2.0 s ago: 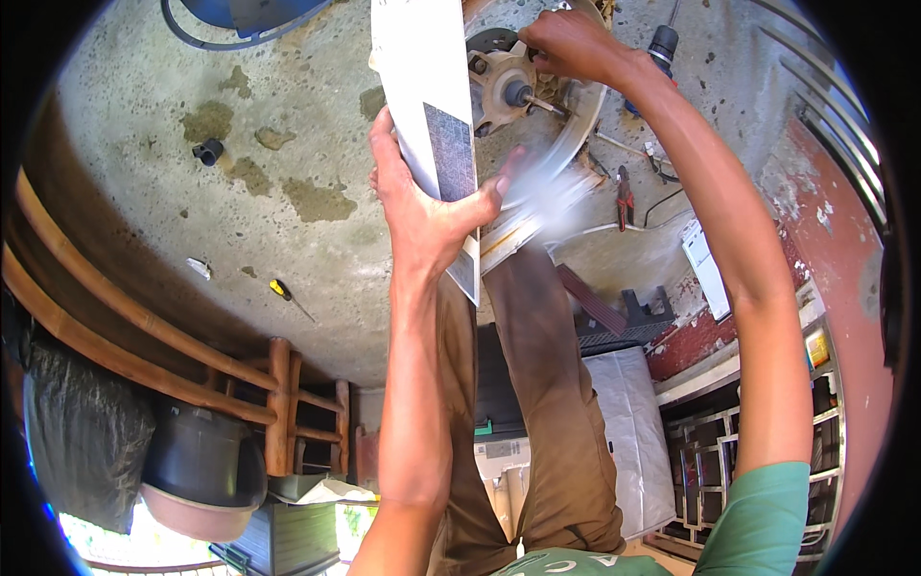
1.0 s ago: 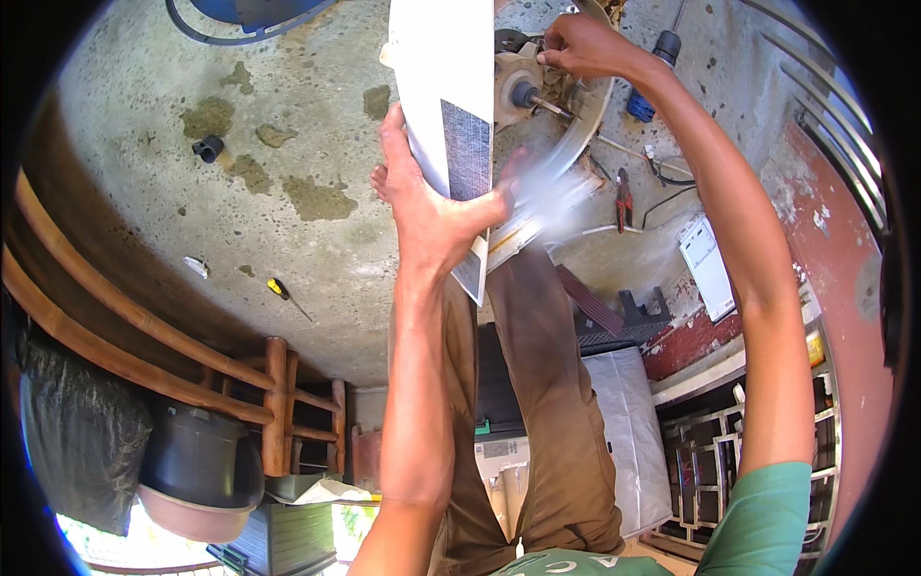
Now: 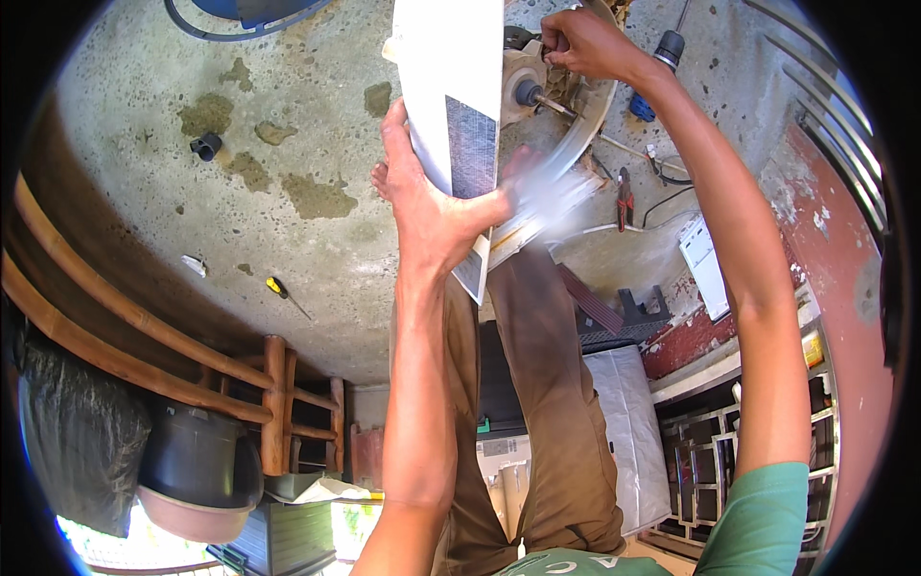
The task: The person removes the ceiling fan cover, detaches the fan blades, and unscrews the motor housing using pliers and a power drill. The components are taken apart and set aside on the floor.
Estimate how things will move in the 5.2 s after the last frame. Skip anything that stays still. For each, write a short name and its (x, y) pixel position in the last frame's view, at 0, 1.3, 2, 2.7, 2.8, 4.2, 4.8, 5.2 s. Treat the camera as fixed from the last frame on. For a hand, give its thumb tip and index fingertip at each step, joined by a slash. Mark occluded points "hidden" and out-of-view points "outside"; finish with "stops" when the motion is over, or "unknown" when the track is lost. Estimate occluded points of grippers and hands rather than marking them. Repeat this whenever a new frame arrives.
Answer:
grey metal fan motor with black cable: (521, 88) (504, 98) (502, 95) (507, 91) (509, 90) (500, 89) stops
left hand: (521, 175)/(412, 95) (521, 170)/(420, 99) (515, 175)/(418, 103) (502, 183)/(397, 112) (502, 184)/(397, 111) (493, 171)/(391, 98) (490, 165)/(392, 94) (487, 165)/(391, 97)
right hand: (543, 45)/(557, 45) (506, 71)/(499, 57) (497, 73)/(508, 40) (463, 112)/(542, 76) (466, 113)/(544, 77) (529, 48)/(539, 45) (531, 43)/(545, 43) (527, 47)/(533, 39)

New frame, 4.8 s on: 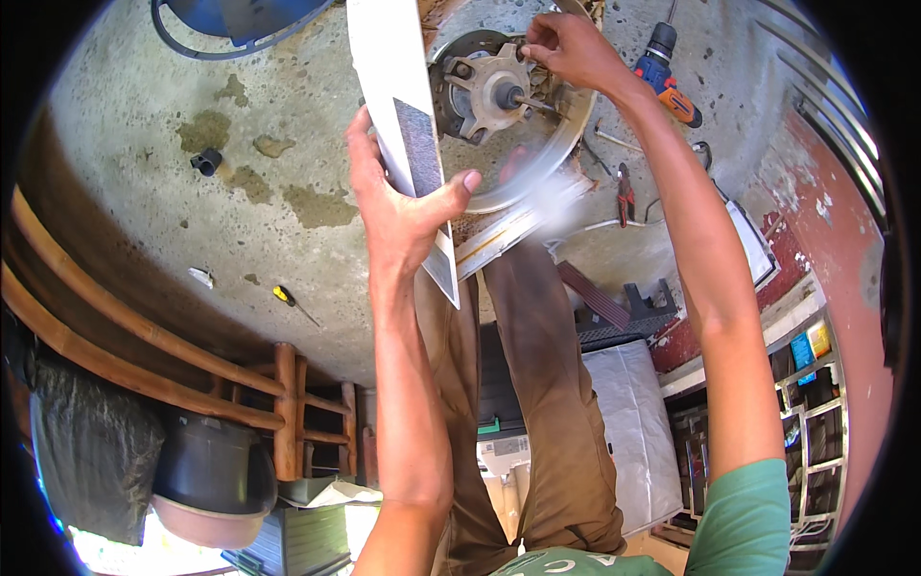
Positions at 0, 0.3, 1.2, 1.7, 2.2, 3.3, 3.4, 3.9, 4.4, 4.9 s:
white square fan housing with rusty interior: (465, 122) (465, 124) (466, 125) (467, 125) (465, 125) (463, 122) (468, 118) (472, 109) (431, 85) (359, 46)
grey metal fan motor with black cable: (492, 92) (490, 92) (492, 93) (493, 93) (493, 92) (495, 91) (496, 90) (665, 215) (794, 454) (806, 255)
left hand: (481, 174)/(383, 106) (478, 173)/(383, 109) (480, 174)/(380, 110) (481, 174)/(383, 109) (475, 171)/(382, 108) (470, 166)/(378, 109) (472, 167)/(380, 108) (453, 174)/(371, 108) (371, 159)/(335, 118) (237, 149)/(251, 135)
right hand: (521, 45)/(535, 43) (517, 49)/(522, 40) (516, 44)/(532, 45) (523, 50)/(535, 47) (520, 55)/(534, 52) (471, 123)/(530, 55) (457, 117)/(536, 53) (651, 257)/(657, 165) (790, 471)/(805, 403) (810, 282)/(803, 239)

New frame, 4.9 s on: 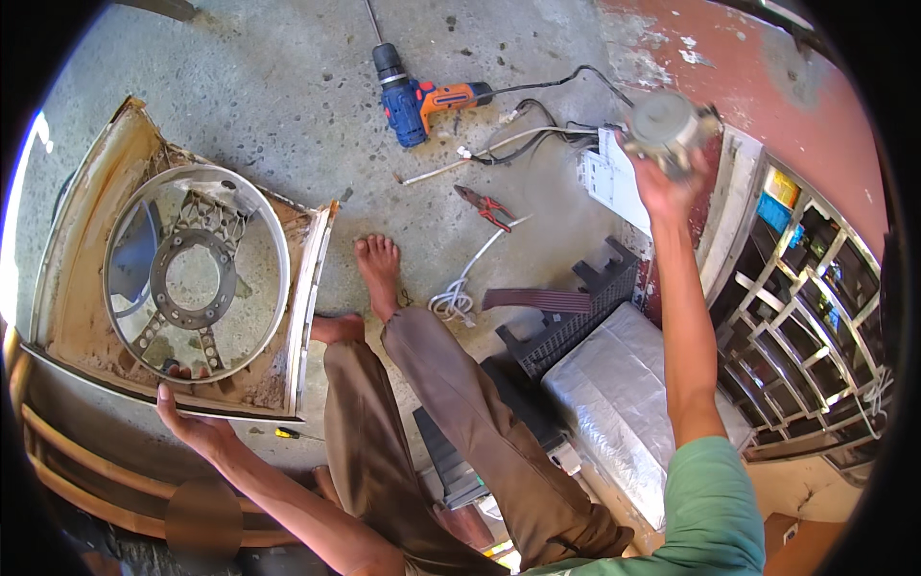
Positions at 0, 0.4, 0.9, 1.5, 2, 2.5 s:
white square fan housing with rusty interior: (180, 281) (162, 281) (162, 280) (157, 275) (150, 285) (127, 378)
grey metal fan motor with black cable: (666, 130) (576, 28) (503, 8) outside (400, 0) (400, 0)
left hand: (156, 388)/(164, 368) (148, 389)/(140, 373) (149, 387)/(138, 372) (152, 384)/(137, 367) (158, 374)/(132, 360) (180, 476)/(151, 450)
right hand: (705, 151)/(673, 107) (615, 41)/(577, 16) (554, 11)/outside (401, 14)/outside (423, 43)/(462, 13) (359, 240)/(367, 225)

